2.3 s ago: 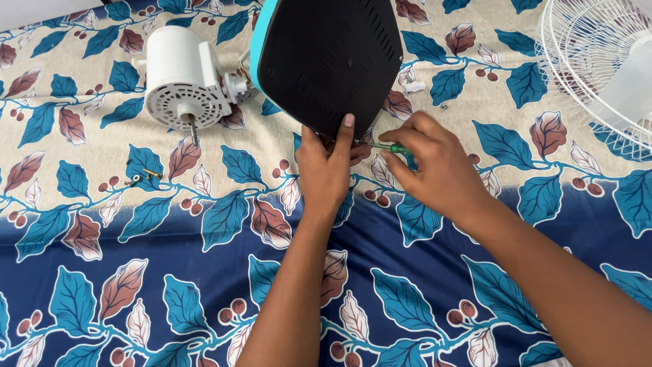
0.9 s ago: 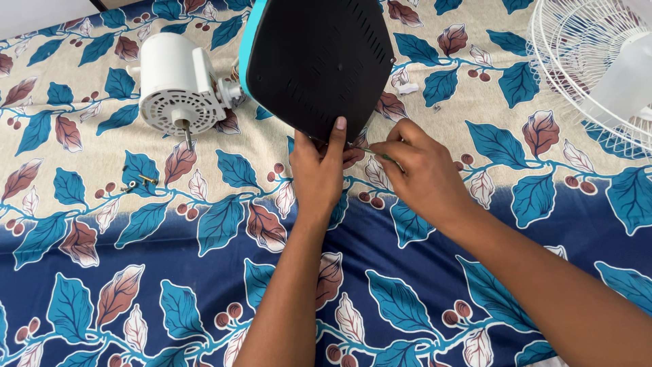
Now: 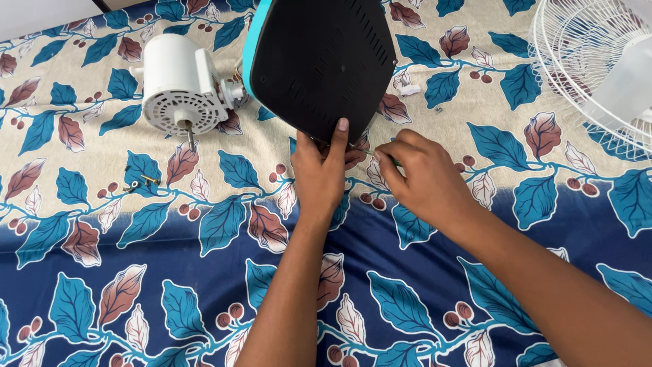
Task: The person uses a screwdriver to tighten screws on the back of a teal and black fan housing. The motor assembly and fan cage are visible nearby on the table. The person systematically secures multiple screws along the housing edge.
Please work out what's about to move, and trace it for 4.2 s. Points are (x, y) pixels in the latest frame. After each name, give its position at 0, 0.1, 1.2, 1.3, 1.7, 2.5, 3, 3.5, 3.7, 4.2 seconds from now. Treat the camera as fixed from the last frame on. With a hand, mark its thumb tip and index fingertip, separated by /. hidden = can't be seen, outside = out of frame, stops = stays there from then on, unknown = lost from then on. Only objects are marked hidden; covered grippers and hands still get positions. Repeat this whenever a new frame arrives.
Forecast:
green-handled screwdriver: (385, 158) (385, 158) (408, 143) (408, 145) (405, 146) (401, 147) (401, 147) (402, 147) (438, 127) (395, 140)
small silver screw: (352, 147) (352, 147) (368, 139) (366, 138) (364, 137) (363, 139) (364, 139) (366, 141) (366, 139) (370, 145)
left hand: (343, 121)/(330, 115) (343, 120)/(330, 115) (341, 120)/(345, 122) (336, 120)/(343, 124) (334, 119)/(343, 124) (337, 119)/(343, 125) (338, 119)/(343, 126) (338, 119)/(344, 124) stops
right hand: (379, 162)/(379, 153) (379, 160)/(379, 155) (394, 145)/(395, 143) (394, 147)/(395, 145) (392, 147)/(393, 145) (386, 153)/(389, 144) (391, 149)/(396, 144) (398, 155)/(400, 148) (416, 130)/(416, 125) (375, 154)/(381, 138)

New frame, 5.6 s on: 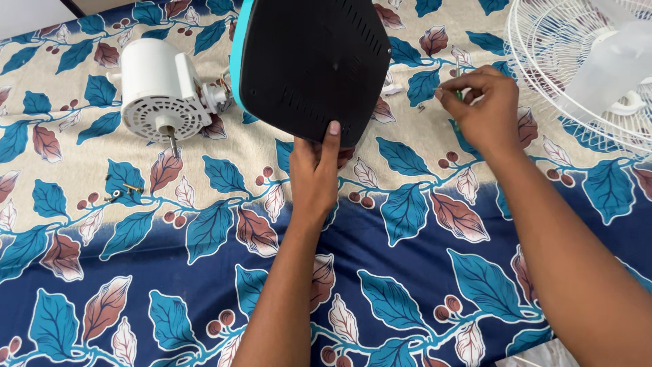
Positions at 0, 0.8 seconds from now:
green-handled screwdriver: (467, 94) (450, 106)
small silver screw: (437, 93) (427, 108)
left hand: (335, 125)/(331, 122) (310, 116)/(309, 104)
right hand: (438, 95)/(442, 86) (436, 114)/(435, 101)

